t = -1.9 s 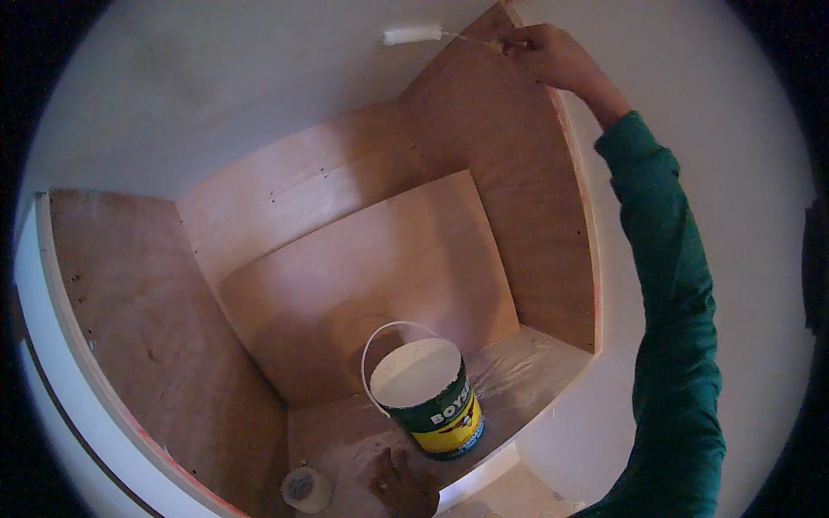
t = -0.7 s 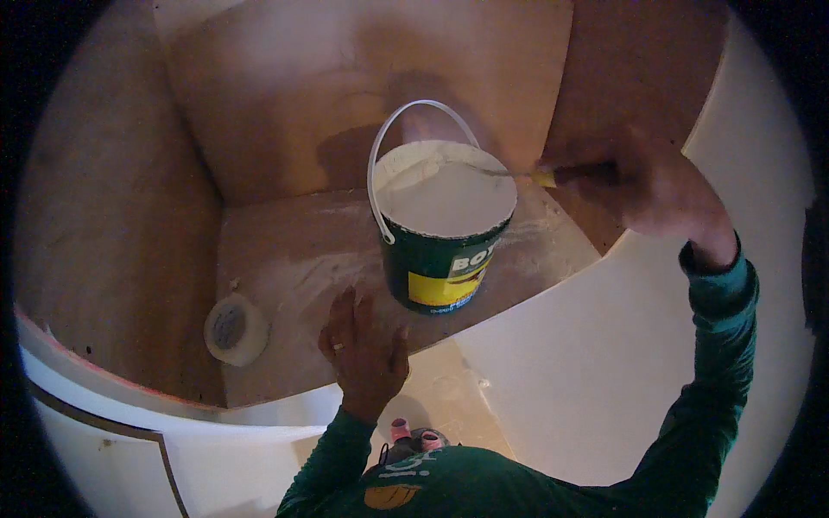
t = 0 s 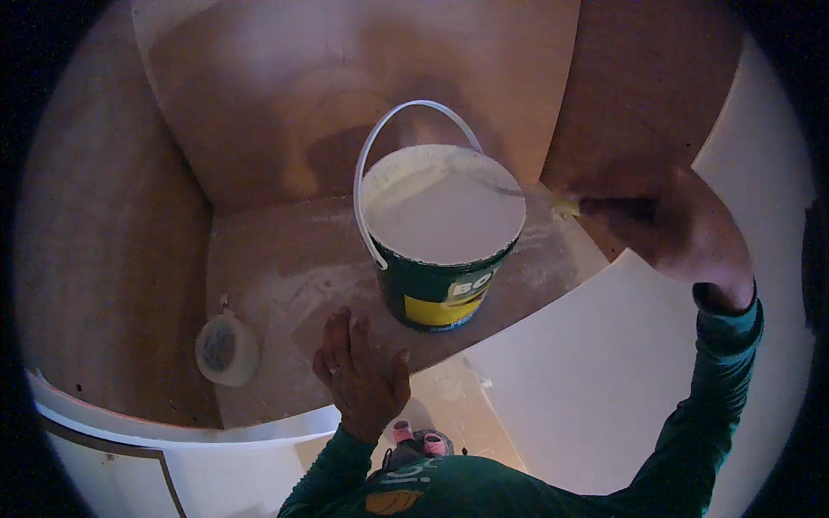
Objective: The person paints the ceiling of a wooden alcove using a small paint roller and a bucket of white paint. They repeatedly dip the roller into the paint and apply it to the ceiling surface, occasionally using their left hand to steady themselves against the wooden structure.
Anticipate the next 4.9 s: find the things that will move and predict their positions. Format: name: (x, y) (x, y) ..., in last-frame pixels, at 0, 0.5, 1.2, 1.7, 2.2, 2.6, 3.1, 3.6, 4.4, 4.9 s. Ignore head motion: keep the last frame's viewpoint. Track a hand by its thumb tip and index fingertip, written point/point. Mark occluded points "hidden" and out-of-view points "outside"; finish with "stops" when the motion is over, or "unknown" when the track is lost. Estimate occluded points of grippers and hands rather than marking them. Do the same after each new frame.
small paint roller with yellow and red handle: (513, 194) (536, 183) (565, 220) (556, 230) (559, 193) (531, 197) (558, 181) (538, 191) (552, 222) hidden
left hand: (400, 352)/(359, 317) (399, 352)/(355, 316) (393, 345)/(352, 310) (394, 334)/(352, 297) (393, 335)/(352, 299) (387, 332)/(346, 300) (390, 335)/(349, 300) (396, 337)/(353, 300) (394, 322)/(356, 285) (399, 325)/(365, 290)
right hand: (613, 215)/(599, 188) (642, 230)/(623, 205) (663, 291)/(631, 255) (635, 317)/(607, 278) (666, 264)/(655, 234) (628, 233)/(610, 206) (655, 221)/(633, 192) (642, 232)/(621, 206) (633, 293)/(618, 260) (793, 264)/(797, 213)

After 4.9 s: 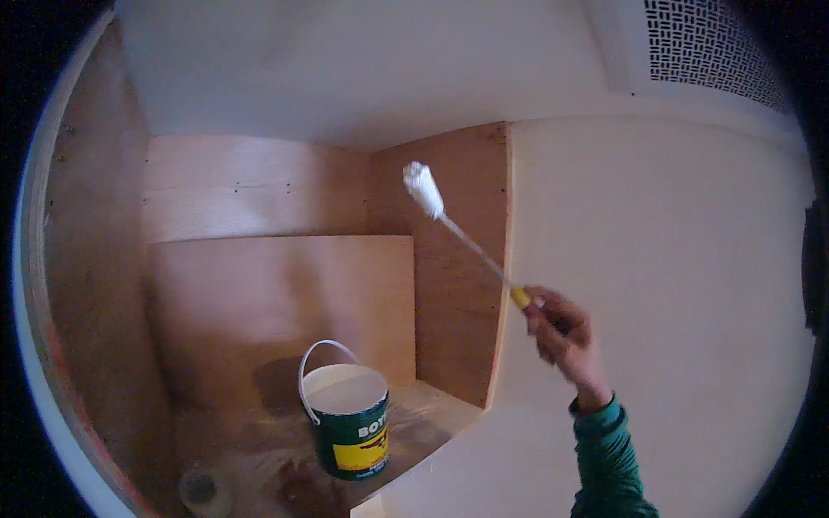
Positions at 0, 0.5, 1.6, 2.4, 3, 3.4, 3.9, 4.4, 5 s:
small paint roller with yellow and red handle: (474, 247) (595, 97) (369, 123) (544, 77) (622, 73) (462, 82) (360, 123) (433, 96) (627, 75)
right hand: (532, 319)/(527, 294) (664, 177)/(656, 145) (401, 139)/(399, 124) (620, 124)/(605, 102) (706, 140)/(688, 112) (528, 111)/(522, 98) (382, 140)/(384, 128) (483, 122)/(476, 105) (703, 145)/(688, 119)

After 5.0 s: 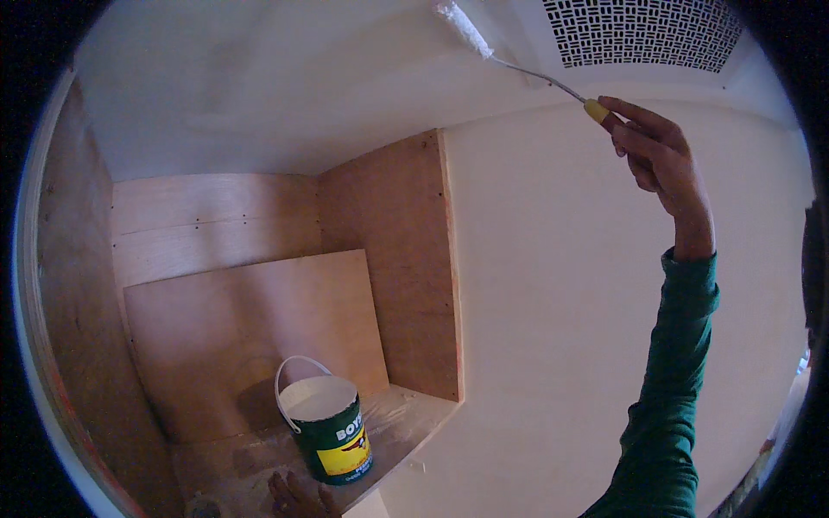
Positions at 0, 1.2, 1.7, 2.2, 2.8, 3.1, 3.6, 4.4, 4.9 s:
small paint roller with yellow and red handle: (534, 74) (537, 77) (539, 76) (527, 86) (528, 86) (547, 92) (498, 96) (537, 93) (380, 124)
right hand: (617, 126)/(602, 103) (620, 126)/(605, 104) (620, 131)/(604, 103) (604, 134)/(592, 110) (605, 136)/(593, 114) (623, 146)/(610, 122) (564, 134)/(555, 114) (602, 146)/(591, 124) (429, 140)/(423, 125)

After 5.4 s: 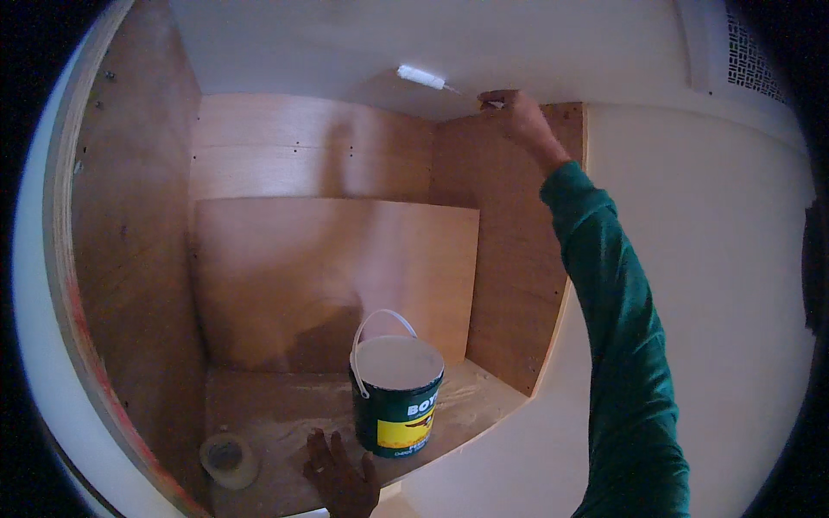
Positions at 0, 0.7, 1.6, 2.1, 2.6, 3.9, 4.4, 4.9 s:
small paint roller with yellow and red handle: (456, 91) (626, 77) (711, 65) (706, 59) (499, 61) (657, 60) (725, 85) (508, 284)
left hand: (366, 462)/(333, 438) (355, 450)/(330, 429) (361, 454)/(333, 431) (362, 459)/(330, 433) (360, 459)/(328, 436) (362, 452)/(335, 431) (356, 454)/(325, 431) (376, 434)/(347, 409)
right hand: (485, 109)/(484, 97) (673, 122)/(665, 108) (782, 145)/(766, 116) (779, 137)/(761, 110) (542, 81)/(538, 71) (712, 130)/(700, 106) (773, 179)/(764, 146) (591, 302)/(573, 280)

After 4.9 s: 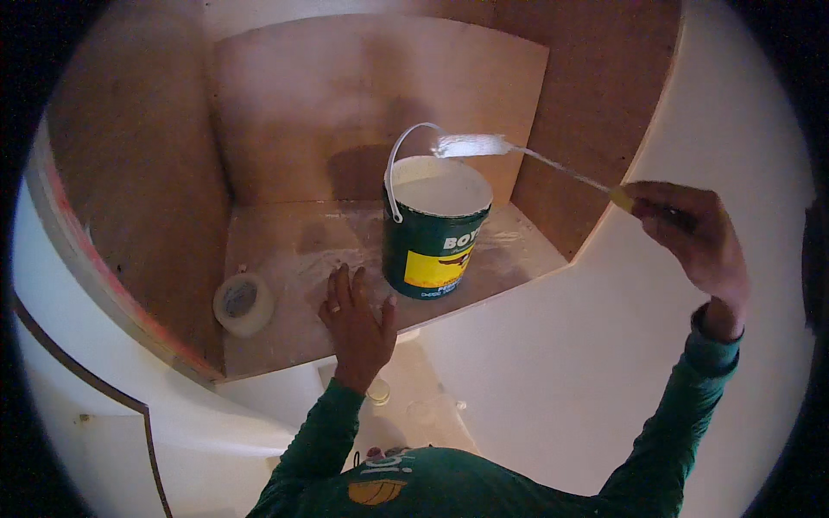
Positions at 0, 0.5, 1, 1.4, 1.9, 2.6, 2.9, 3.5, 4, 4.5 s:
small paint roller with yellow and red handle: (557, 167) (490, 194) (478, 186) (485, 199) (508, 207) (555, 221) (508, 194) (657, 40) hidden hidden
left hand: (389, 303)/(360, 274) (393, 313)/(365, 278) (399, 313)/(370, 280) (400, 313)/(371, 281) (397, 317)/(369, 283) (286, 334)/(246, 295) unknown
right hand: (645, 225)/(632, 191) (554, 201)/(543, 187) (555, 203)/(542, 189) (564, 212)/(552, 193) (579, 260)/(571, 236) (596, 282)/(581, 284) (562, 279)/(555, 257) (688, 168)/(691, 137) unknown

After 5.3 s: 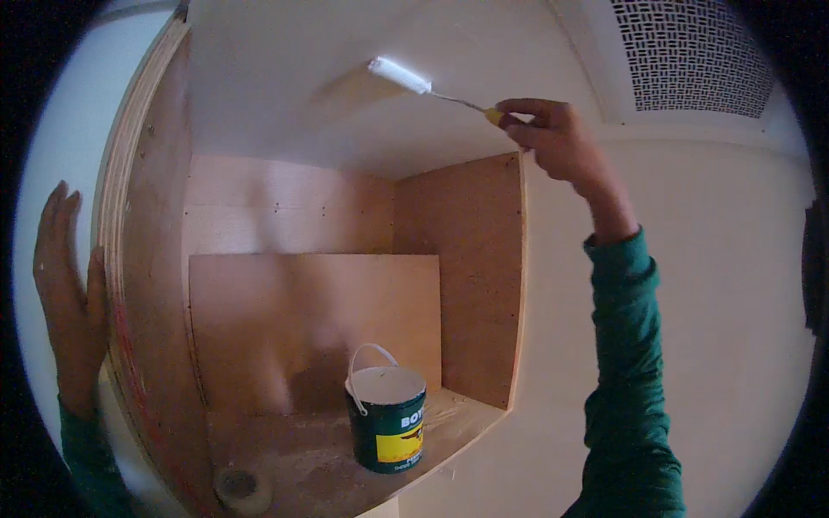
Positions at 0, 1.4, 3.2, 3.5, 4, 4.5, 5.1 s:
small paint roller with yellow and red handle: (456, 101) (568, 76) (594, 77) (621, 82) (523, 98) (615, 91) (458, 118)
right hand: (506, 123)/(500, 112) (651, 120)/(637, 99) (666, 128)/(651, 108) (693, 147)/(680, 122) (580, 131)/(570, 115) (688, 150)/(676, 126) (494, 140)/(491, 127)

